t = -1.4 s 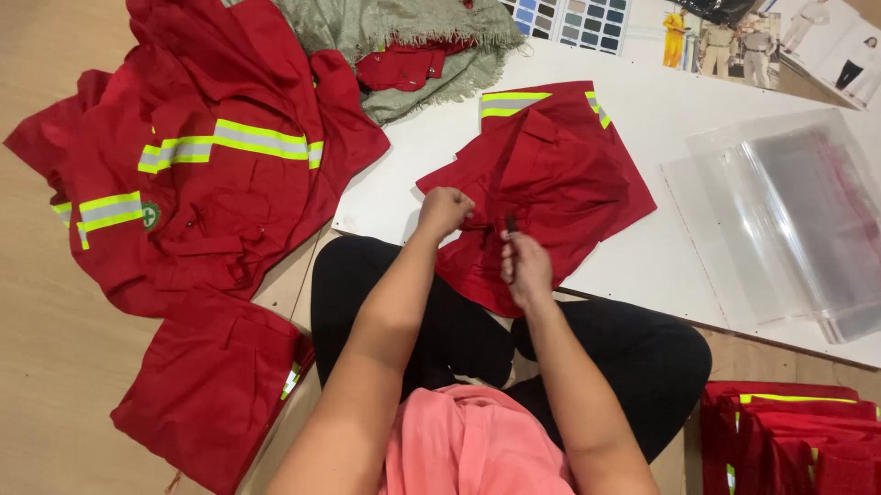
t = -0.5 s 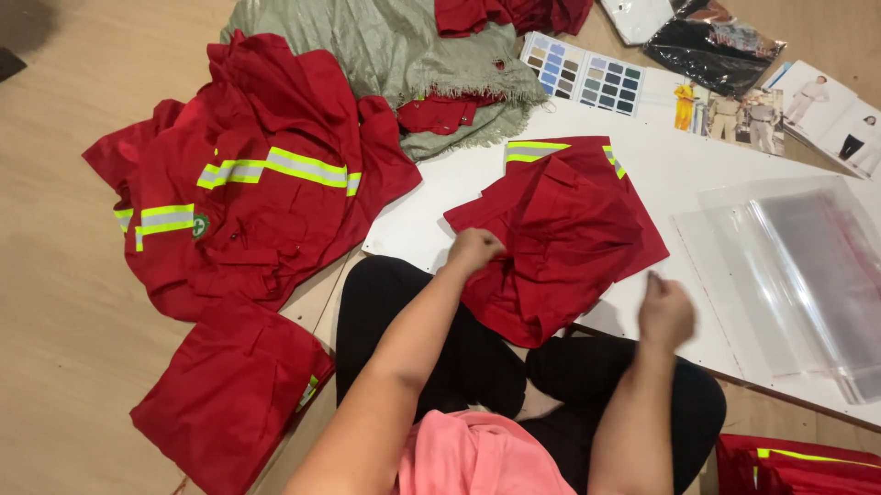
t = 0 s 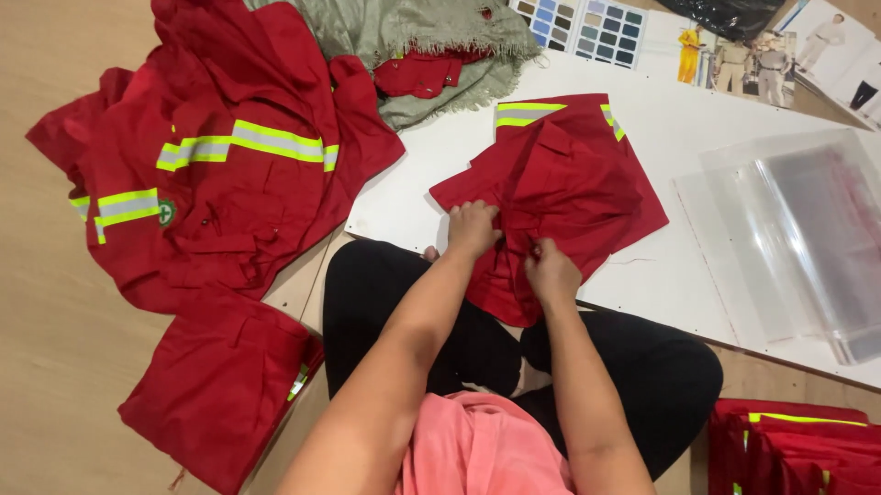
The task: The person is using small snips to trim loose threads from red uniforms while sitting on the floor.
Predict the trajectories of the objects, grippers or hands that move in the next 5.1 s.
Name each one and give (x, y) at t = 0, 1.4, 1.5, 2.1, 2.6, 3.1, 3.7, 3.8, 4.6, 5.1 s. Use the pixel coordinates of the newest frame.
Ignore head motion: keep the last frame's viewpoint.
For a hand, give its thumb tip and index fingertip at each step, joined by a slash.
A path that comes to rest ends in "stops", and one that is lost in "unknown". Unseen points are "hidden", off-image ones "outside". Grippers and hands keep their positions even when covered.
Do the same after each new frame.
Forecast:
red trousers with reflective stripes: (551, 201) (548, 173) (555, 178) (560, 170) (556, 161) (557, 160) (564, 169) (564, 171) stops
small black thread snips: (533, 246) (566, 215) (561, 224) (548, 242) (537, 250) (534, 256) (542, 248) (542, 250) (529, 239) (517, 251)
left hand: (497, 234)/(496, 211) (503, 264)/(488, 254) (506, 259)/(497, 257) (492, 207)/(487, 216) (487, 204)/(487, 215) (504, 248)/(490, 248) (509, 249)/(505, 249) (511, 248)/(506, 249) (517, 243)/(512, 248) (509, 256)/(515, 247)
right hand: (526, 259)/(538, 250) (554, 225)/(555, 217) (549, 230)/(553, 220) (540, 241)/(538, 235) (527, 263)/(530, 250) (531, 264)/(533, 255) (534, 254)/(540, 252) (535, 255)/(540, 255) (516, 246)/(520, 253) (509, 253)/(511, 252)

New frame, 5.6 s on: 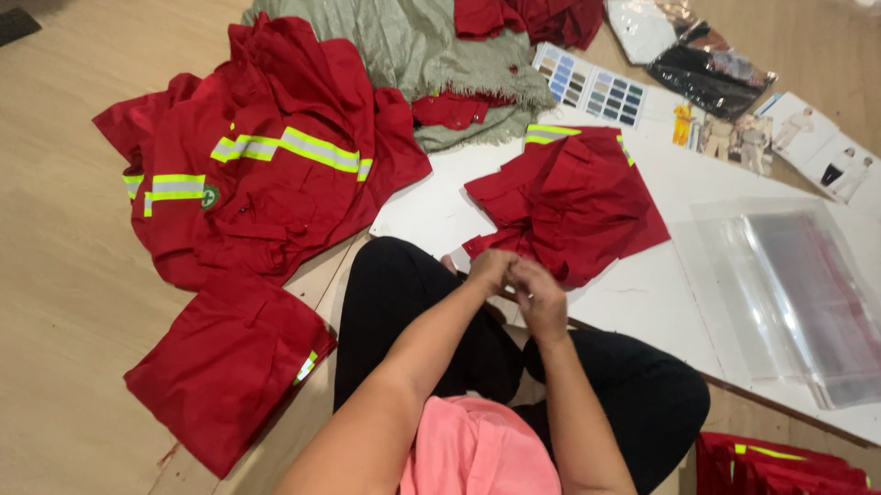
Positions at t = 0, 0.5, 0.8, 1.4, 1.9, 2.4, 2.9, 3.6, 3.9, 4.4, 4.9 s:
small black thread snips: (535, 274) (544, 271) (527, 274) (531, 277) (520, 281) (519, 281) (548, 270) (554, 272) (556, 267) (556, 266) (549, 259)
left hand: (509, 259)/(518, 271) (511, 256)/(514, 256) (512, 254)/(515, 256) (508, 251)/(512, 251) (506, 249)/(510, 249) (511, 254)/(514, 253) (516, 268)/(521, 272) (507, 255)/(515, 245) (535, 268)/(532, 246) (534, 263)/(530, 265) (528, 255)/(529, 257)
right hand: (515, 281)/(512, 271) (543, 283)/(552, 273) (525, 283)/(535, 280) (531, 285)/(537, 282) (520, 290)/(528, 286) (521, 289)/(527, 287) (549, 278)/(555, 274) (544, 277)/(547, 271) (546, 277)/(549, 274) (545, 274)/(546, 277) (540, 267)/(556, 257)

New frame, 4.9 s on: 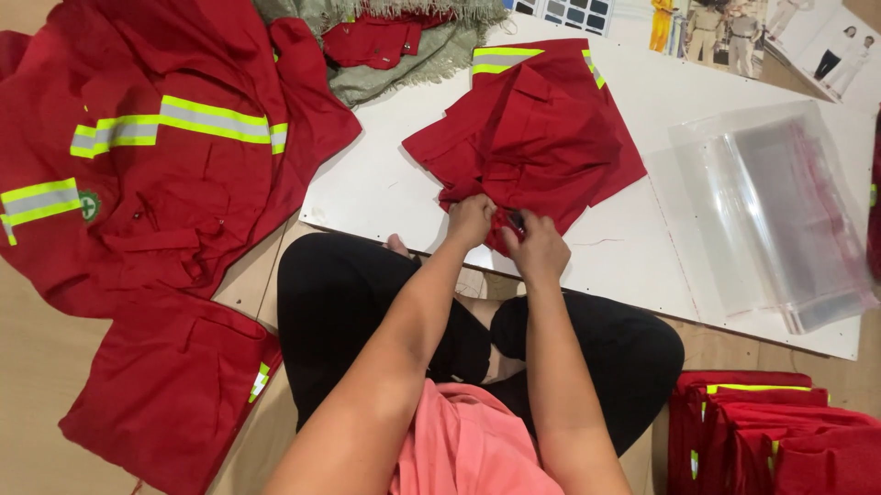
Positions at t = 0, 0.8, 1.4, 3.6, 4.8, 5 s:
red trousers with reflective stripes: (527, 142) (531, 144) (520, 142) (542, 150) (524, 166) (523, 163)
small black thread snips: (516, 220) (513, 221) (589, 203) (578, 222) (512, 233) (513, 229)
left hand: (492, 211)/(493, 211) (497, 212)/(496, 217) (472, 266)/(464, 262) (346, 445)/(337, 442) (417, 158)/(410, 162) (430, 159)/(422, 159)
right hand: (507, 231)/(523, 215) (512, 228)/(520, 224) (587, 199)/(573, 210) (564, 235)/(563, 230) (502, 246)/(508, 232) (506, 241)/(508, 229)

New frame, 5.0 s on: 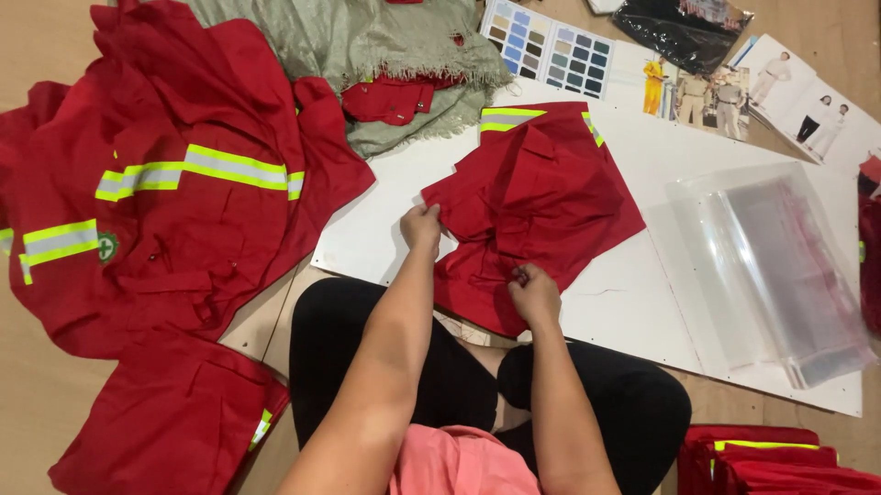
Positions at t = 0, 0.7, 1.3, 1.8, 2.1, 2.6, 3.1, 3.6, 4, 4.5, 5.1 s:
red trousers with reflective stripes: (531, 212) (546, 210) stops
small black thread snips: (520, 275) (597, 267) (593, 264) (595, 262) (599, 264) (600, 267) (562, 305) (528, 282) (527, 272) stops
left hand: (440, 206)/(433, 204) (508, 269)/(508, 268) (531, 272)/(529, 277) (535, 289)/(536, 286) (533, 287)/(536, 283) (529, 276)/(533, 277) (532, 278)/(535, 279) (517, 267)/(521, 267) (508, 265)/(512, 264) stops
right hand: (514, 287)/(516, 275) (576, 256)/(586, 260) (574, 259)/(579, 255) (575, 259)/(579, 253) (580, 259)/(584, 253) (581, 261)/(589, 264) (567, 307)/(546, 302) (536, 274)/(524, 287) (531, 262)/(528, 276) stops

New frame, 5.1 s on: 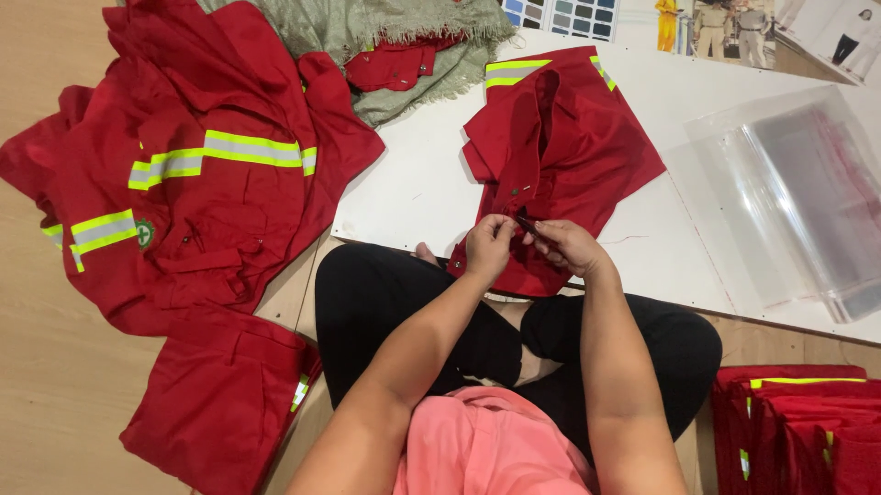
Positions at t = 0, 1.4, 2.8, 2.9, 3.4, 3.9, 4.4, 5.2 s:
red trousers with reflective stripes: (553, 164) (535, 170) (544, 163) stops
small black thread snips: (529, 226) (515, 232) (532, 202) (535, 202) (542, 193) (543, 195) (534, 212) (522, 209)
left hand: (511, 225)/(515, 227) (442, 167)/(441, 183) (502, 198)/(487, 217) (503, 199)/(488, 217) (512, 214)/(493, 218) (508, 219)/(507, 222) (503, 223)/(509, 219) (499, 219)/(499, 211)
right hand: (536, 220)/(535, 234) (505, 240)/(515, 230) (523, 211)/(521, 214) (521, 213)/(521, 216) (525, 205)/(527, 207) (527, 207)/(528, 208) (515, 215)/(519, 208) (508, 223)/(510, 209)

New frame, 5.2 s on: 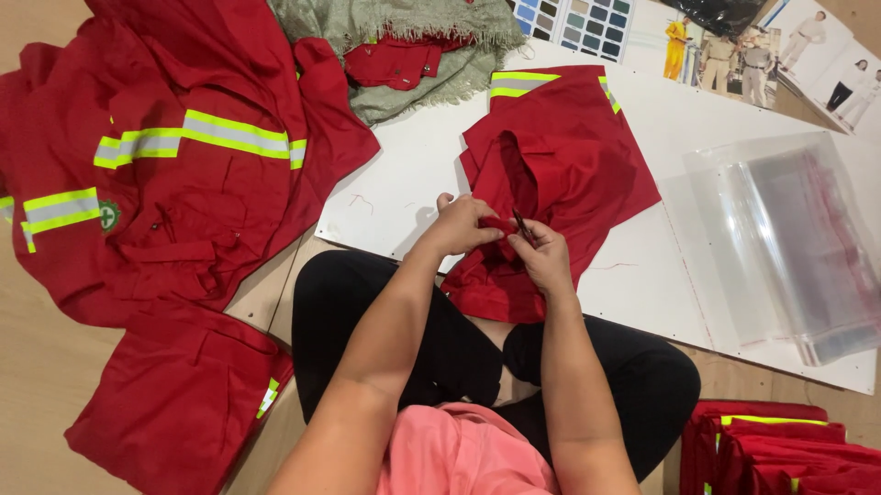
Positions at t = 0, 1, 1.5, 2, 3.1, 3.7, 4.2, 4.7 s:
small black thread snips: (523, 227) (558, 218) (541, 228) (529, 231) (503, 222) (500, 214) (486, 204) (482, 184)
left hand: (498, 235)/(498, 226) (474, 187)/(473, 179) (474, 174)/(478, 177) (480, 188)/(478, 183) (486, 199)/(483, 201) (482, 201)/(482, 204) (467, 170)/(468, 168) (471, 171)/(469, 172)
right hand: (507, 240)/(510, 226) (544, 222)/(549, 222) (527, 225)/(532, 222) (517, 231)/(523, 225) (500, 240)/(511, 222) (500, 230)/(508, 213) (488, 220)/(496, 206) (480, 201)/(487, 193)

